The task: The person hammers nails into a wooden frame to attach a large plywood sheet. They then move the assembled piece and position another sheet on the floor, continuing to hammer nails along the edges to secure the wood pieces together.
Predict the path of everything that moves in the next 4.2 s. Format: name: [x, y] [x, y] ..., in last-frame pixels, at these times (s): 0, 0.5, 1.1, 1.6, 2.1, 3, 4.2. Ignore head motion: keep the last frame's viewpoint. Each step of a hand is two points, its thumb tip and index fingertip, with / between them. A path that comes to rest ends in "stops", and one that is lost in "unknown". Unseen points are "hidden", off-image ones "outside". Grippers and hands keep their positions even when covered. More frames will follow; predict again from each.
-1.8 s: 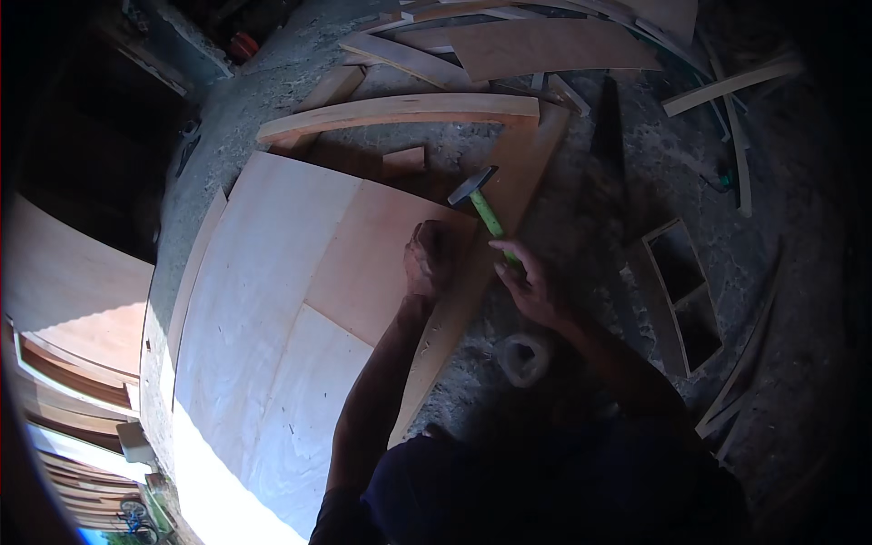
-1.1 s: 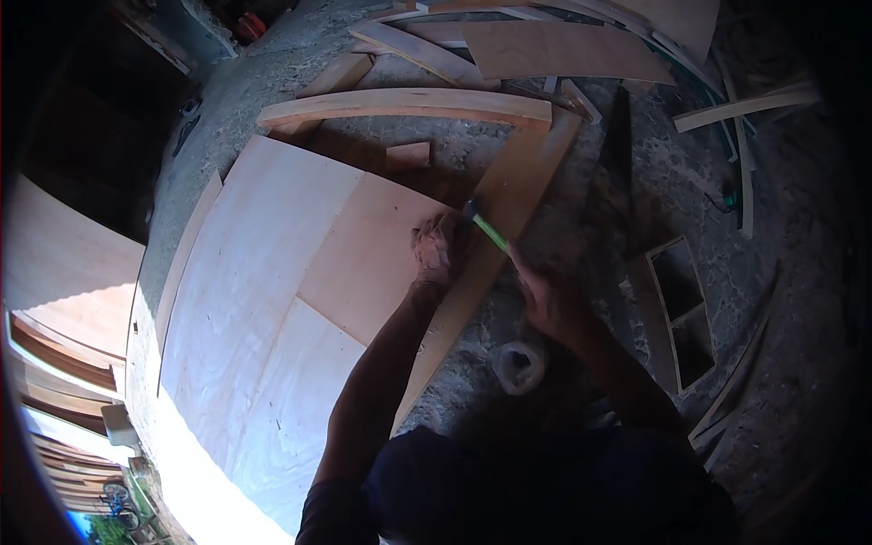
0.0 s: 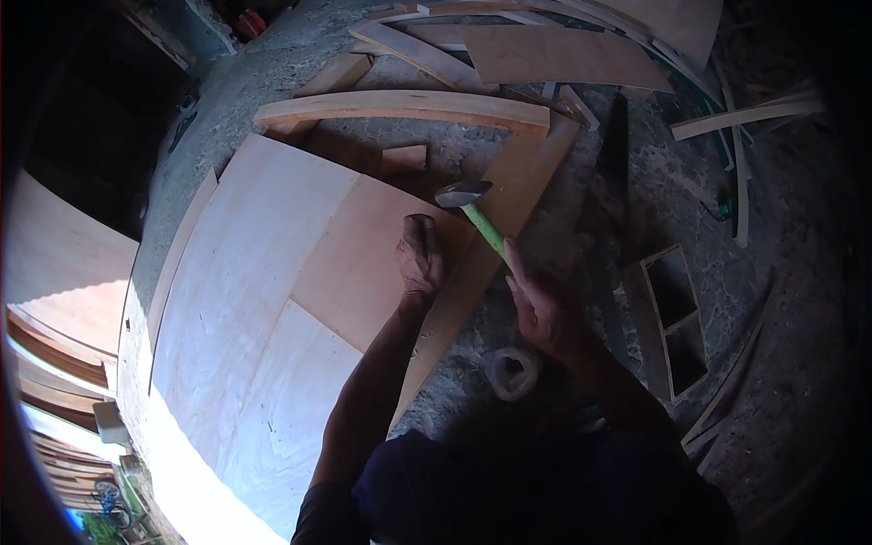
hammer with green handle: [482, 225] [481, 227] [451, 241] [464, 234] [527, 252] [522, 254] [476, 229]
left hand: [427, 222]/[428, 223] [462, 246]/[471, 248] [433, 255]/[472, 267] [441, 284]/[446, 269] [466, 364]/[471, 344] [475, 365]/[489, 338] [423, 211]/[411, 200]
right hand: [516, 288]/[508, 246] [505, 286]/[492, 256] [477, 296]/[464, 283] [488, 287]/[478, 270] [539, 301]/[532, 284] [533, 306]/[527, 286] [502, 279]/[498, 235]

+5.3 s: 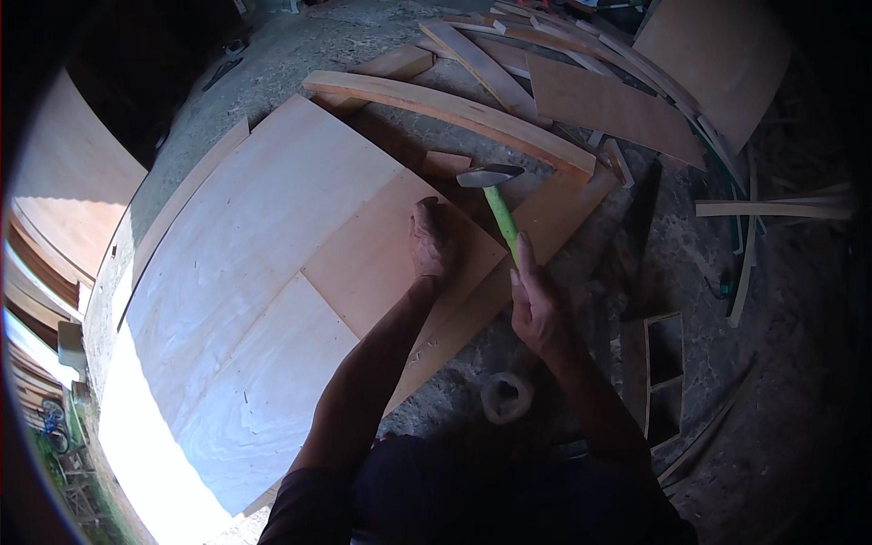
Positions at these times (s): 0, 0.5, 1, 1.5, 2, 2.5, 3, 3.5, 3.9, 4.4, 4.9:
hammer with green handle: [501, 215] [487, 226] [534, 232] [531, 232] [531, 232] [531, 232] [528, 238] [453, 192] [450, 196] [451, 162] [451, 204]
left hand: [446, 225]/[437, 204] [450, 227]/[440, 204] [442, 234]/[442, 206] [438, 234]/[439, 208] [429, 215]/[422, 204] [420, 207]/[412, 199] [425, 191]/[422, 187] [430, 194]/[424, 195] [428, 199]/[408, 182] [423, 203]/[406, 181] [418, 205]/[400, 183]
right hand: [512, 280]/[514, 234] [511, 289]/[508, 243] [533, 267]/[534, 237] [502, 277]/[501, 268] [477, 222]/[475, 214] [458, 204]/[460, 188] [519, 267]/[535, 245] [480, 251]/[476, 206] [479, 239]/[471, 196] [481, 238]/[478, 191] [480, 254]/[474, 213]

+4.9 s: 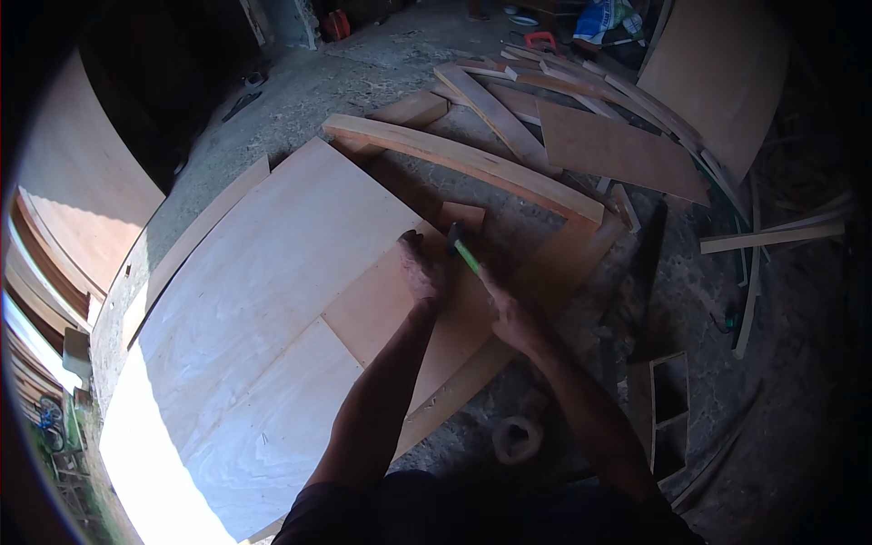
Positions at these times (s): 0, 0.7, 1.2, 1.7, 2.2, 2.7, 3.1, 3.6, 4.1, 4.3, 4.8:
hammer with green handle: [467, 258] [580, 357] [578, 375] [575, 367] [583, 376] [583, 376] [583, 376] hidden hidden hidden hidden
hand saw with dark blade: [647, 256] [647, 256] [647, 256] [647, 256] [647, 256] [646, 268] [634, 204] [509, 261] [491, 254] [489, 242] [491, 207]
left hand: [434, 255]/[417, 233] [479, 265]/[487, 251] [486, 261]/[487, 253] [481, 278]/[477, 268] [444, 261]/[427, 233] [431, 268]/[408, 241] [427, 268]/[404, 246] [412, 232]/[376, 229] [415, 234]/[378, 230] [414, 237]/[377, 230] [402, 246]/[370, 235]
right hand: [493, 304]/[488, 265] [569, 389]/[581, 367] [580, 421]/[587, 397] [580, 401]/[584, 374] [597, 340]/[606, 307] [601, 334]/[626, 299] [634, 360]/[664, 335] [571, 340]/[571, 300] [564, 341]/[562, 293] [557, 329]/[554, 280] [534, 311]/[528, 263]

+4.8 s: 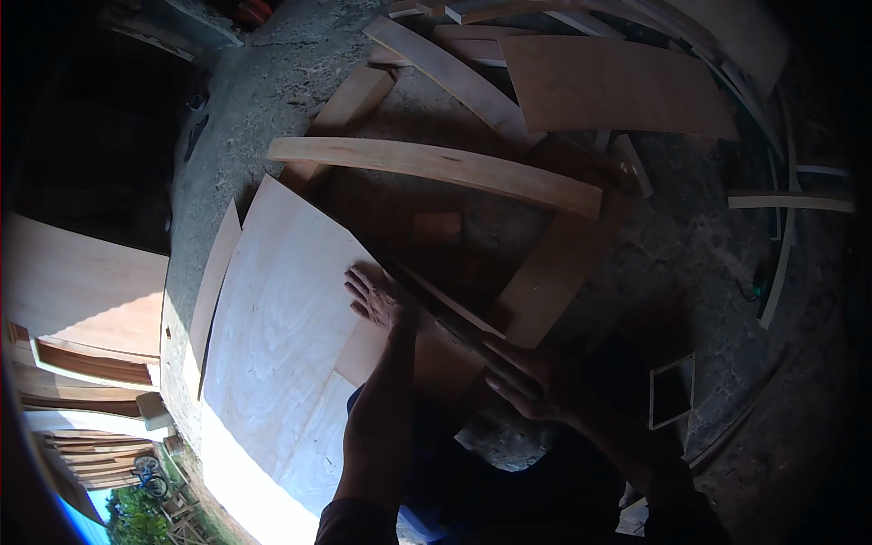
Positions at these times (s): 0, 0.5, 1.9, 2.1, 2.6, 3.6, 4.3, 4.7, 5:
hand saw with dark blade: [433, 308] [434, 297] [435, 306] [418, 289] [442, 309] [427, 300] [422, 306] [457, 320] [461, 321]
right hand: [501, 384]/[492, 336] [494, 380]/[491, 331] [494, 377]/[487, 332] [491, 375]/[483, 329] [500, 380]/[493, 335] [494, 380]/[486, 335] [516, 410]/[511, 377] [513, 411]/[505, 369] [515, 400]/[503, 358]

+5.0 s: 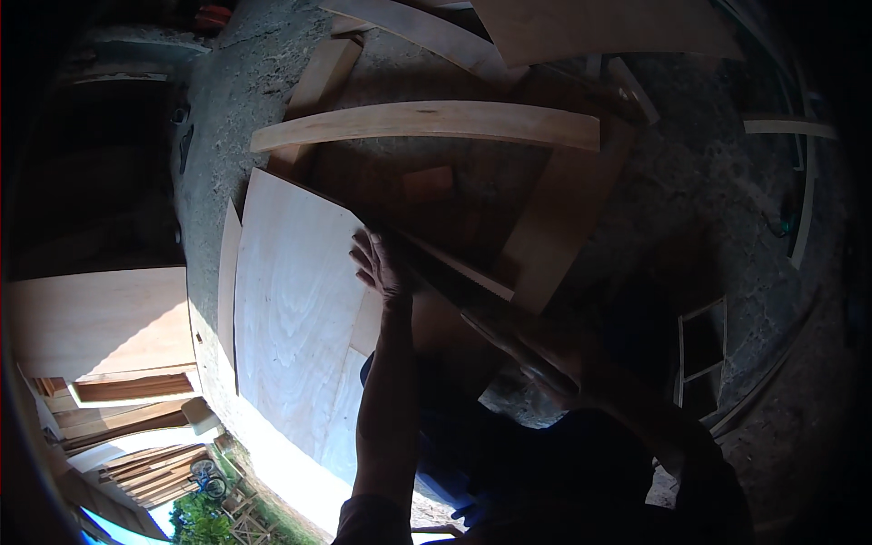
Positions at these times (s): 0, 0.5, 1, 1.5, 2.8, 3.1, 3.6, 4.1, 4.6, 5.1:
hand saw with dark blade: [450, 286] [456, 289] [453, 286] [461, 292] [475, 307] [485, 317] [494, 315] [490, 302] [491, 304] [498, 312]
left hand: [375, 236]/[359, 231] [377, 231]/[361, 226] [366, 230]/[351, 229] [367, 227]/[353, 228] [392, 238]/[394, 258] [401, 243]/[408, 264] stops
right hand: [525, 363]/[505, 320] [534, 372]/[517, 329] [531, 367]/[512, 318] [535, 369]/[523, 326] [545, 403]/[530, 362] [572, 416]/[562, 376] [562, 404]/[561, 362] [558, 401]/[552, 357] [563, 405]/[556, 356] [564, 402]/[561, 354]

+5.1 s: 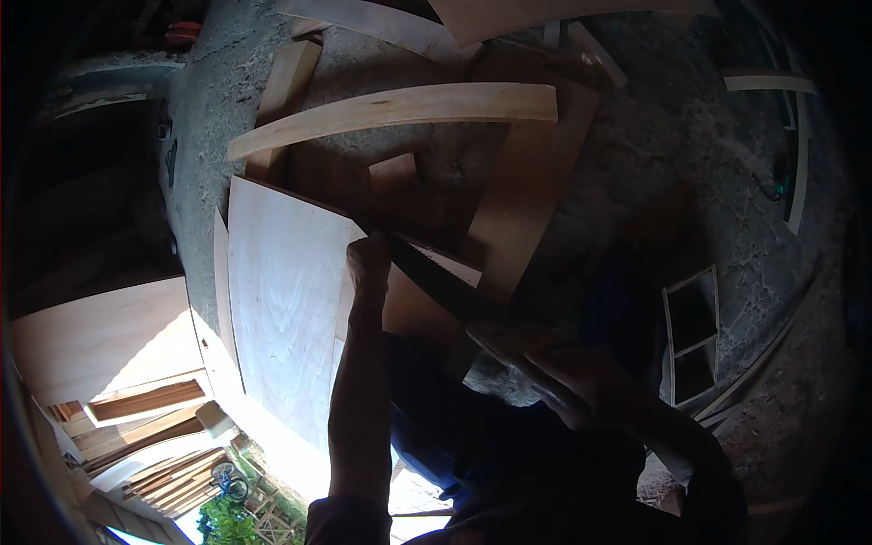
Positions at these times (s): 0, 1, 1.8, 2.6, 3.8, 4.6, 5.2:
hand saw with dark blade: [454, 296] [481, 303] [495, 323] [495, 316] [503, 303] [644, 180] hidden
left hand: [377, 235]/[381, 249] [413, 257]/[413, 269] [422, 264]/[423, 271] [425, 265]/[428, 272] [431, 259]/[431, 263] [320, 239]/[316, 239] [398, 432]/[389, 433]
right hand: [533, 384]/[519, 336] [563, 396]/[553, 359] [574, 404]/[562, 369] [579, 399]/[573, 371] [581, 389]/[572, 351] [685, 322]/[693, 292] [685, 251]/[682, 222]

